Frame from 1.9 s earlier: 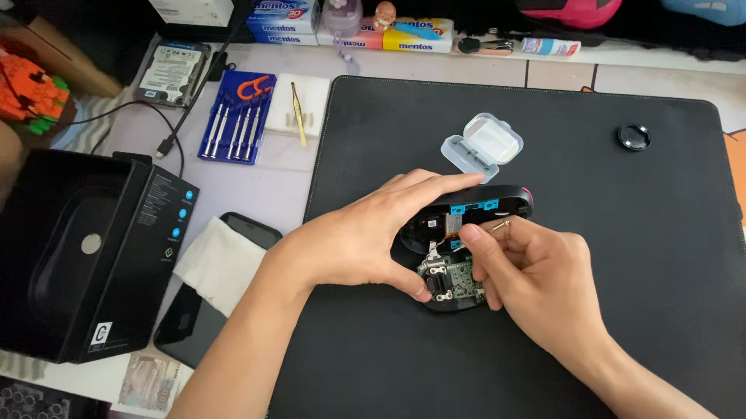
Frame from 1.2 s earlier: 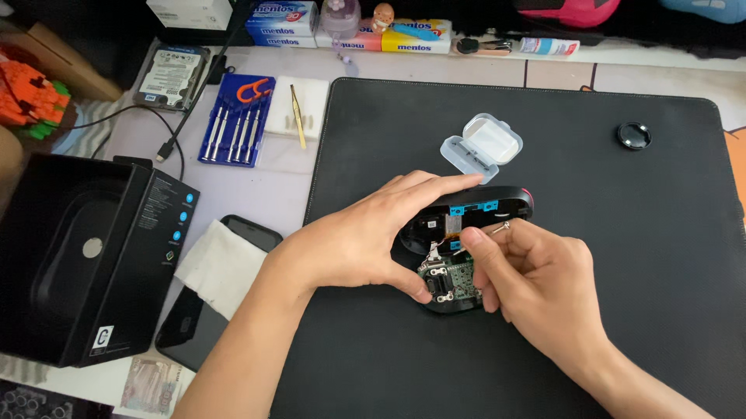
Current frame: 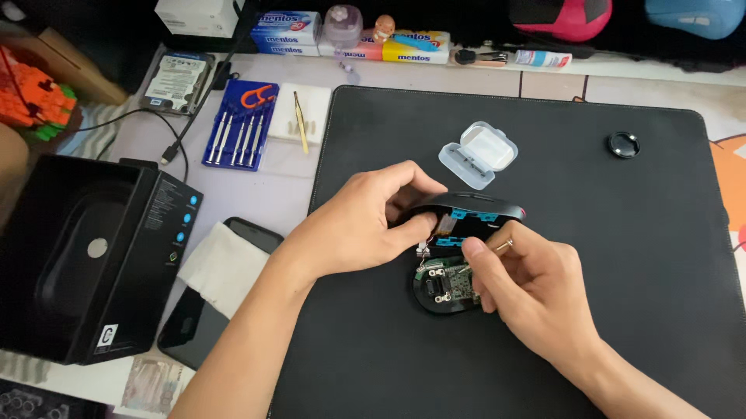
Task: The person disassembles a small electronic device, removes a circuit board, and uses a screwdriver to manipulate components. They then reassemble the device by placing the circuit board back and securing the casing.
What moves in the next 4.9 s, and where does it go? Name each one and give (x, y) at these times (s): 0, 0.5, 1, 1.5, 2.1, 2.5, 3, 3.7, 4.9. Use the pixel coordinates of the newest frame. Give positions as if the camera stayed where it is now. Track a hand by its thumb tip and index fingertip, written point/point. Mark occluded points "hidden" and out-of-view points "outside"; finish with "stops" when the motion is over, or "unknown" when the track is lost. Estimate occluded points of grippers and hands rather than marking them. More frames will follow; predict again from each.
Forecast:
black mouse top shell with blue parts: (462, 219) (448, 207) stops
small silver screwdriver: (490, 253) (493, 245) (500, 240) (502, 244) (497, 242) (490, 232) hidden hidden hidden
left hand: (432, 219)/(442, 206) (415, 220)/(416, 204) (419, 267)/(414, 268) (435, 268)/(434, 273) (428, 270)/(428, 266) (419, 273)/(425, 275) (417, 273)/(409, 289) (409, 280)/(415, 272) (408, 279)/(416, 270)
right hand: (472, 244)/(489, 280) (474, 239)/(487, 279) (482, 240)/(498, 278) (486, 242)/(502, 281) (484, 239)/(476, 284) (487, 241)/(457, 263) (472, 237)/(453, 265) (449, 241)/(456, 260) (444, 242)/(448, 253)

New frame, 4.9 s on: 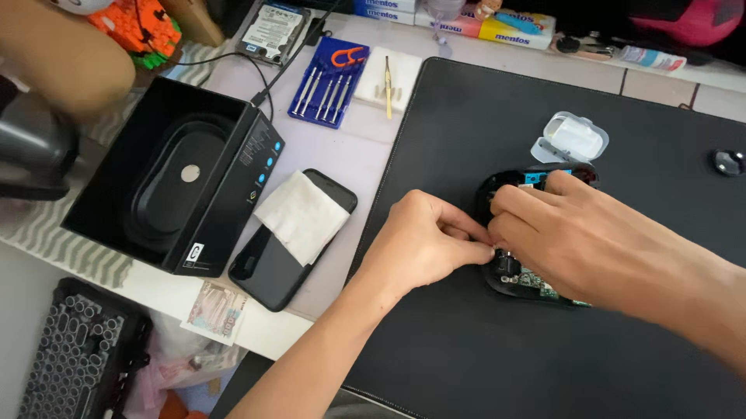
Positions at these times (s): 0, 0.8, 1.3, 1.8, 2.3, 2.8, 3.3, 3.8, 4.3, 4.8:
black mouse top shell with blue parts: (534, 184) (534, 184) (534, 184) (537, 189) (526, 199) outside outside stops
clear plastic hinged case: (570, 139) (570, 139) (570, 139) (570, 139) (570, 139) (570, 139) (570, 139) (570, 139) (572, 144) (553, 154)
round black plastic cover: (727, 162) (727, 162) (727, 162) (727, 162) (727, 162) (727, 162) (727, 162) (727, 162) (740, 156) (615, 205)
left hand: (485, 255)/(493, 248) (490, 255)/(493, 249) (491, 254)/(486, 257) (493, 251)/(473, 238) (509, 224)/(514, 143) (467, 198)/(481, 162) (568, 170)/(570, 156) (563, 175)/(567, 165) (559, 172)/(560, 168) (523, 170)/(526, 169)
right hand: (524, 226)/(524, 239) (525, 231)/(526, 242) (552, 205)/(539, 234) (568, 202)/(538, 166) (530, 236)/(534, 140) (729, 218)/outside outside (639, 188)/(644, 168) (743, 175)/(739, 185) (684, 231)/(707, 251)

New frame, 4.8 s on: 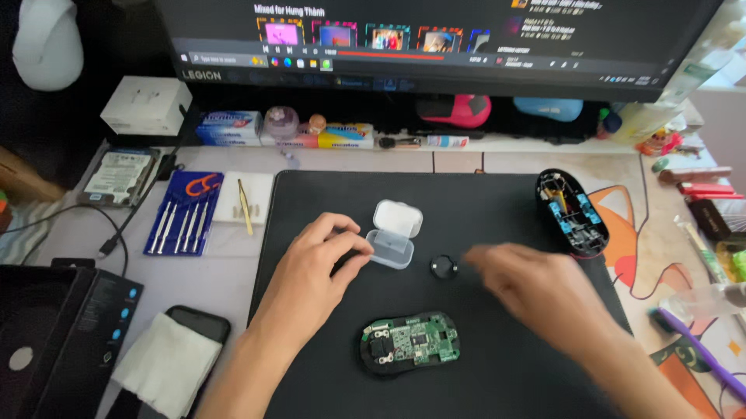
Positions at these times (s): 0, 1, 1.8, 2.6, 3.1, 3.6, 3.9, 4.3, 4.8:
mouse base with green circuit board: (409, 342) (411, 343) (423, 308) (449, 349) (443, 350) (449, 361) (433, 351) (412, 325) (414, 323)
small silver screwdriver: hidden (525, 231) (510, 265) (507, 269) (512, 266) (510, 267) (506, 271) (472, 319) (455, 330)
left hand: (365, 259)/(368, 257) (373, 348)/(392, 325) (410, 321)/(410, 326) (437, 358)/(435, 353) outside/(448, 333) outside/(478, 317) outside/(451, 304) (429, 400)/(418, 287) (430, 395)/(419, 288)
right hand: (491, 276)/(506, 288) (527, 240)/(525, 241) (512, 244)/(522, 259) (509, 249)/(521, 261) (515, 244)/(529, 259) (512, 246)/(524, 261) (508, 254)/(523, 268) (457, 325)/(476, 323) (441, 338)/(454, 329)

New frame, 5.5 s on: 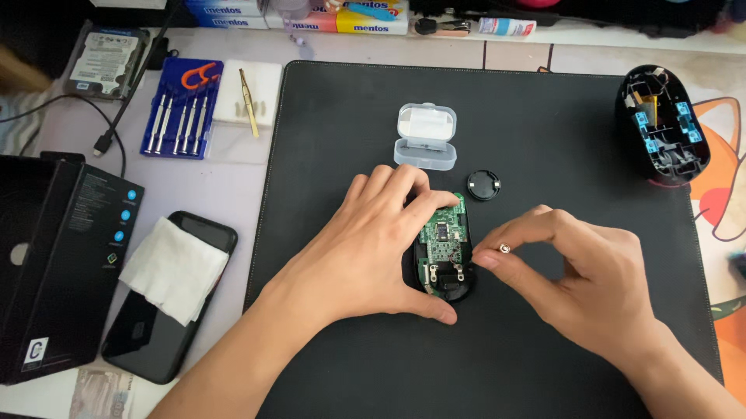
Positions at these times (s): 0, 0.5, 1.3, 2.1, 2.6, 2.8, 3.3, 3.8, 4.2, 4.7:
small silver screwdriver: (498, 250) (490, 256) (481, 261) (482, 259) (501, 234) (512, 225) (542, 167) (544, 187) (548, 188) (558, 187)
left hand: (453, 325)/(452, 207) (455, 325)/(451, 206) (455, 326)/(453, 205) (453, 326)/(452, 204) (452, 327)/(452, 205) (454, 326)/(453, 206) (454, 325)/(454, 202) (477, 227)/(467, 202) (454, 188)/(455, 191) (421, 163)/(435, 152)
right hand: (481, 253)/(501, 250) (470, 263)/(492, 257) (494, 260)/(469, 262) (476, 262)/(462, 241) (497, 245)/(484, 199) (515, 230)/(508, 188) (546, 165)/(554, 159) (549, 189)/(561, 181) (550, 192)/(562, 182) (561, 191)/(573, 181)

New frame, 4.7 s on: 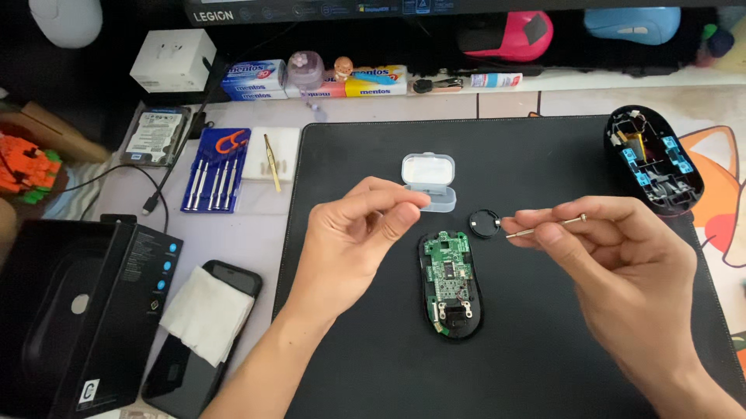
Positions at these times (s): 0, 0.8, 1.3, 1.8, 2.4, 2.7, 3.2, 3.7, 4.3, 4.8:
small silver screwdriver: (544, 227) (499, 286) (488, 294) (484, 317) (481, 323) hidden hidden hidden (486, 297) (550, 256)
left hand: (417, 212)/(428, 202) (443, 246)/(447, 253) (452, 257)/(451, 261) (458, 269)/(457, 272) (463, 280)/(457, 281) (460, 279)/(457, 285) (465, 287)/(458, 291) (459, 299)/(465, 299) (460, 300)/(469, 303) (471, 287)/(468, 284)
right hand: (548, 230)/(557, 221) (486, 307)/(498, 294) (478, 309)/(490, 296) (472, 323)/(485, 323) (493, 319)/(469, 327) (492, 316)/(454, 298) (481, 329)/(458, 321) (496, 310)/(460, 300) (504, 292)/(497, 284) (561, 257)/(564, 235)

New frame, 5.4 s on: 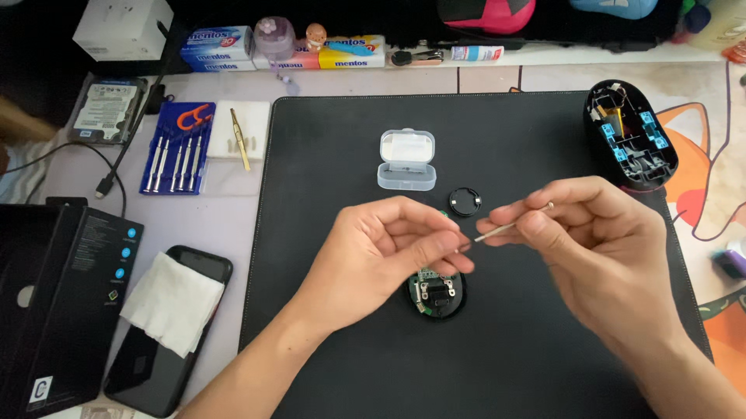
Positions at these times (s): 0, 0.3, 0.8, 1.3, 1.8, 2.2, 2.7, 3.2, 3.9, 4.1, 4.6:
small silver screwdriver: (513, 223) (541, 223) (497, 261) (488, 261) (510, 252) (500, 261) (495, 257) (520, 268) (547, 238) (533, 238) (547, 251)
tiny metal bracket: (458, 249) (459, 248) (461, 246) (463, 245) (458, 241) (455, 238) (457, 236) (464, 232) (490, 233) (489, 240) (484, 242)
left hand: (456, 243)/(459, 238) (442, 228)/(441, 224) (455, 247)/(457, 236) (458, 244)/(457, 241) (446, 230)/(447, 228) (446, 234)/(444, 227) (447, 232)/(449, 225) (447, 235)/(468, 233) (467, 250)/(473, 240) (461, 242)/(469, 232) (465, 250)/(473, 242)
right hand: (529, 221)/(528, 209) (554, 215)/(536, 179) (463, 252)/(470, 246) (473, 250)/(479, 253) (470, 247)/(465, 233) (463, 248)/(456, 237) (461, 244)/(457, 228) (469, 238)/(475, 235) (490, 247)/(488, 236) (489, 256)/(490, 241) (484, 250)/(485, 241)

